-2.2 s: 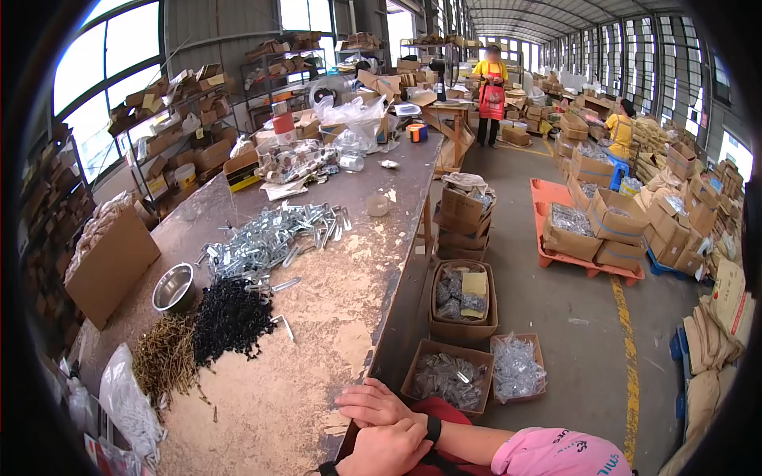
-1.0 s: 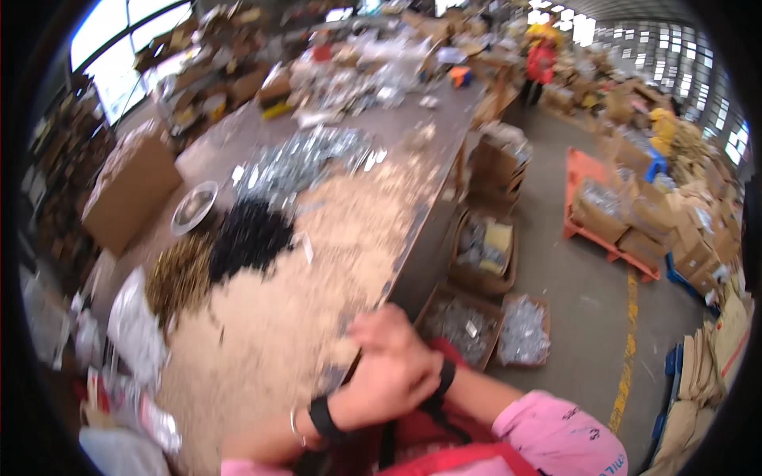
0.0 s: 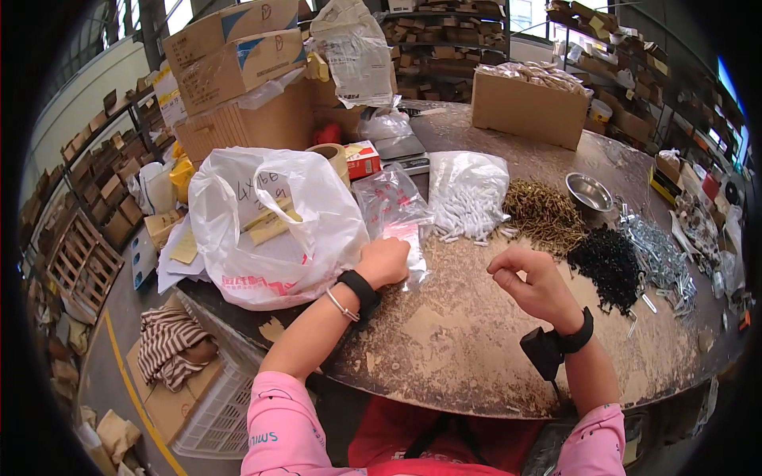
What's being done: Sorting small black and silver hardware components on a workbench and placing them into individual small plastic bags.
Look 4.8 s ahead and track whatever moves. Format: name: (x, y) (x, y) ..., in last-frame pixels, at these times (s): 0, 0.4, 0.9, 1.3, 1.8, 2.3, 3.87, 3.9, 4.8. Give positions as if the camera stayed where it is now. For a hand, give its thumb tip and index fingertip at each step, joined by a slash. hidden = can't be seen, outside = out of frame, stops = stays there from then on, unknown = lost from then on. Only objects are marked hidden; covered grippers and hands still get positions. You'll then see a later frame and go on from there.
small clear zip bag: (407, 248) (484, 264) (507, 241) (509, 241) (504, 228) (509, 230) (490, 241) (489, 243) (436, 249)
left hand: (402, 264)/(399, 259) (467, 270)/(464, 265) (499, 248)/(499, 242) (501, 249)/(489, 250) (494, 247)/(486, 250) (492, 241)/(489, 248) (499, 270)/(505, 236) (502, 274)/(508, 242) (455, 265)/(445, 236)
right hand: (498, 276)/(495, 271) (495, 258)/(484, 264) (523, 245)/(518, 245) (518, 247)/(524, 244) (504, 242)/(503, 248) (503, 238)/(504, 247) (493, 265)/(496, 256) (491, 269)/(493, 260) (482, 233)/(471, 221)

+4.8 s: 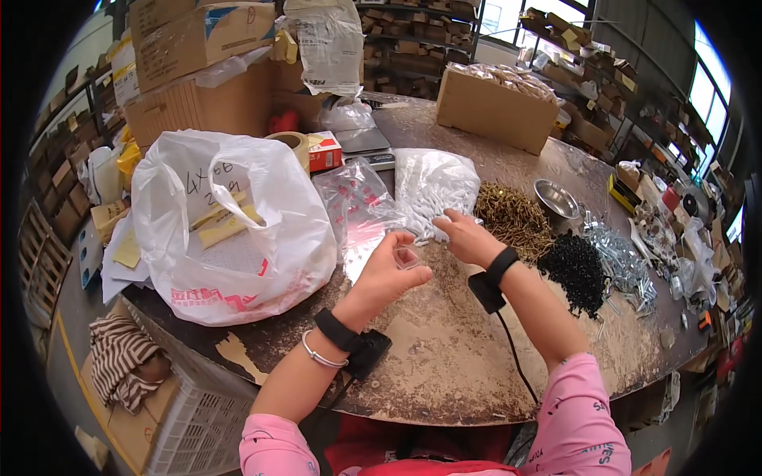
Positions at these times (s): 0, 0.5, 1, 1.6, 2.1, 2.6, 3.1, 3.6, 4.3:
small clear zip bag: (407, 257) (412, 264) (424, 280) (442, 298) (446, 304) (446, 302) (445, 302) (448, 302) (449, 311)
white plastic wall anchors: (439, 227) (460, 246) (465, 245) hidden hidden hidden hidden hidden hidden
brass screws: hidden hidden hidden (517, 300) (497, 269) (493, 252) (489, 255) (481, 250) hidden
left hand: (429, 275)/(415, 242) (431, 282)/(422, 251) (440, 301)/(434, 268) (460, 318)/(456, 285) (460, 330)/(459, 287) (459, 325)/(458, 295) (459, 324)/(458, 297) (463, 325)/(460, 295) (465, 335)/(464, 306)
right hand: (449, 238)/(438, 225) (463, 246)/(460, 247) (463, 251)/(459, 250) (522, 296)/(521, 287) (509, 268)/(510, 268) (500, 254)/(494, 249) (499, 257)/(492, 253) (490, 256)/(487, 253) (585, 283)/(580, 270)

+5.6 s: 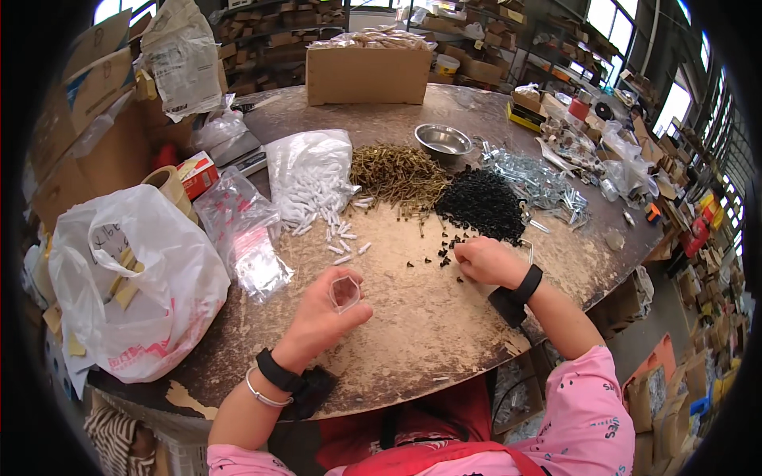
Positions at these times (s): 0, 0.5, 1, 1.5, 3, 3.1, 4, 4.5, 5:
small clear zip bag: (345, 293) (369, 301) (358, 305) (349, 311) (362, 298) (360, 301) (350, 317) (375, 301) (378, 302)
small black screws: (454, 248) (415, 274) hidden hidden hidden hidden hidden hidden hidden
silver metal brackets: hidden hidden hidden (524, 218) (359, 258) (353, 264) hidden hidden hidden
left hand: (371, 309)/(361, 284) (389, 324)/(379, 292) (385, 327)/(373, 294) (376, 331)/(366, 299) (395, 311)/(381, 279) (396, 307)/(381, 276) (359, 302)/(377, 276) (387, 302)/(403, 282) (369, 288)/(377, 303)
right hand: (463, 264)/(466, 260) (421, 277)/(419, 274) (522, 216)/(518, 210) (532, 233)/(531, 232) (375, 255)/(378, 248) (371, 262)/(373, 253) (448, 261)/(439, 250) (397, 279)/(396, 271) (369, 286)/(371, 278)

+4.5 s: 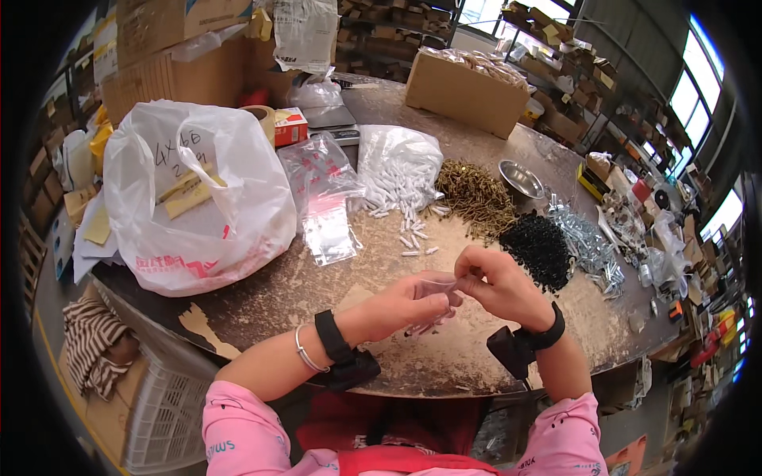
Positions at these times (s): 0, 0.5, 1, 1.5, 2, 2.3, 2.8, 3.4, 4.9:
small clear zip bag: (433, 297) (433, 300) (408, 309) (500, 379) hidden hidden hidden hidden hidden
small clear zip bag: hidden hidden hidden hidden hidden hidden (361, 273) (391, 281) (425, 246)
stack of clear zip bags: (330, 231) (330, 231) (330, 231) (330, 231) (330, 231) (343, 236) (331, 213) (329, 225) (355, 249)
left hand: (446, 301)/(460, 290) (431, 285)/(431, 301) (418, 288)/(416, 295) (440, 315)/(441, 316) (326, 246)/(319, 231) (346, 291)/(346, 267) (341, 244)/(345, 240) (392, 247)/(389, 239) (357, 223)/(354, 213)
right hand: (461, 284)/(463, 276) (432, 283)/(435, 276) (427, 286)/(431, 282) (506, 370)/(508, 365) (544, 416)/(543, 408) (528, 401)/(523, 384) (477, 374)/(466, 358) (439, 271)/(441, 257) (443, 237)/(443, 242)

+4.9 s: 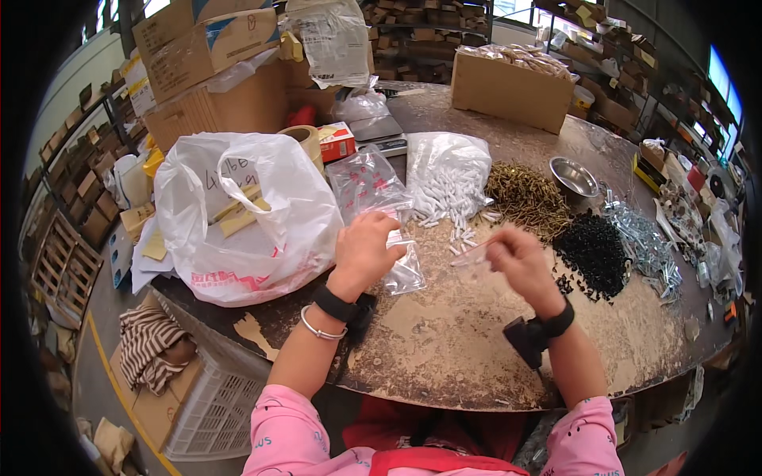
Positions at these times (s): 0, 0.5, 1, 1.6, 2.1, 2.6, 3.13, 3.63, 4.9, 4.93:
small clear zip bag: (472, 256) (460, 253) (460, 253) (455, 271) (421, 253) (426, 261) (436, 265) (443, 280) (448, 287) (449, 287)
stack of clear zip bags: (401, 262) (381, 245) stops
left hand: (404, 236)/(401, 226) (452, 271)/(443, 270) (457, 270)/(451, 274) (453, 275)/(446, 254) (438, 271)/(431, 242) (443, 281)/(439, 251) (451, 287)/(446, 258) (460, 302)/(457, 271) (465, 309)/(463, 278) (465, 309)/(462, 278)
right hand: (489, 246)/(489, 251) (476, 262)/(480, 258) (467, 267)/(469, 271) (471, 283)/(464, 278) (459, 260)/(455, 254) (472, 266)/(468, 262) (462, 252)/(458, 245) (526, 226)/(524, 225) (524, 244)/(520, 238) (524, 247)/(521, 242)

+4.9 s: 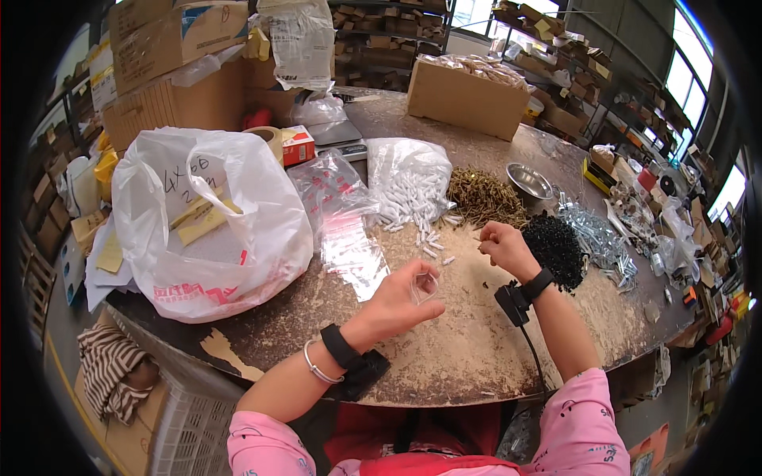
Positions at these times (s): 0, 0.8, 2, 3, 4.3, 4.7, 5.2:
small clear zip bag: (424, 288) (429, 293) (422, 312) (420, 309) (424, 310) (427, 311) (430, 311)
brass screws: (479, 239) (431, 280) hidden hidden hidden hidden hidden
silver metal brackets: hidden hidden hidden (605, 295) (577, 308) stops
left hand: (442, 308)/(435, 278) (449, 308)/(445, 278) (449, 320)/(450, 291) (438, 326)/(433, 293) (445, 329)/(441, 297) (446, 330)/(445, 300) (448, 332)/(447, 302)
right hand: (487, 247)/(483, 242) (444, 276)/(437, 271) (440, 307)/(436, 296) (611, 304)/(611, 302) (588, 324)/(580, 318) (582, 324)/(576, 320) (581, 322)/(577, 321)

